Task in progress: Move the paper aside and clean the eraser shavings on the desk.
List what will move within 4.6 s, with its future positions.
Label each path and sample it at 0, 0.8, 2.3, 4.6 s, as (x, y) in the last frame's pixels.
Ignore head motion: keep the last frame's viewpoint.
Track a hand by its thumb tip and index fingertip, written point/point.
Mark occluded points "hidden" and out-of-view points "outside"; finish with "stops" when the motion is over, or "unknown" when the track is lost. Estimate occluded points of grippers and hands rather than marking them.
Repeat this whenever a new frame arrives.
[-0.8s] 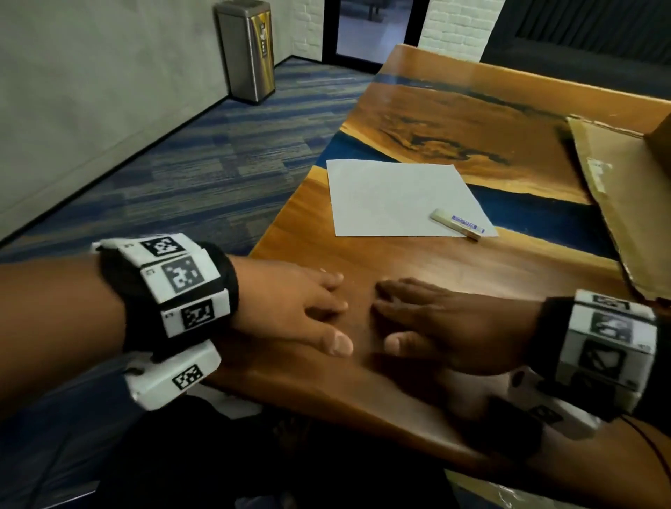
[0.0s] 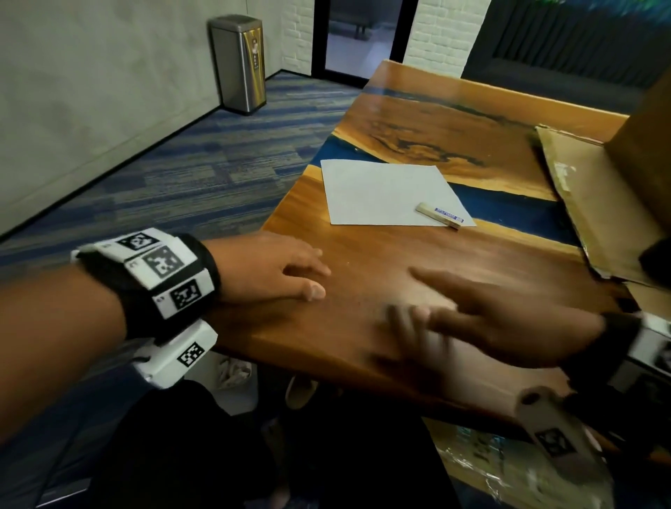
small white waste bin: (228, 382) (228, 382) (228, 382) (225, 357)
left hand: (328, 297)/(331, 273) (332, 337)/(316, 285) (348, 276)/(337, 291) (201, 366)/(193, 368)
right hand: (423, 312)/(413, 267) (383, 323)/(405, 298) (392, 264)/(385, 257) (265, 295)/(308, 253)

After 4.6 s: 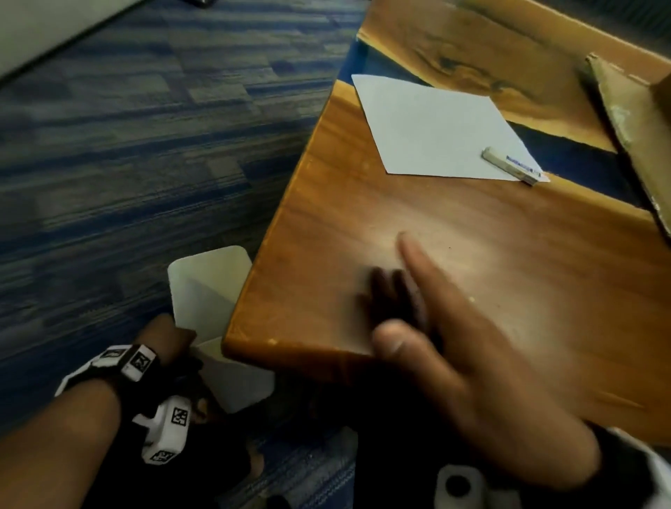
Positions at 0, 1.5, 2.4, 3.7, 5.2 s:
small white waste bin: (217, 323) (200, 324) (210, 331) (210, 327) (219, 328)
left hand: (195, 341)/(185, 343) (104, 374)/(157, 320) (122, 375)/(162, 341) (122, 370)/(157, 327) (153, 362)/(177, 319)
right hand: (393, 320)/(403, 226) (248, 299)/(290, 231) (417, 279)/(418, 217) (352, 233)/(371, 196) (357, 357)/(315, 306)

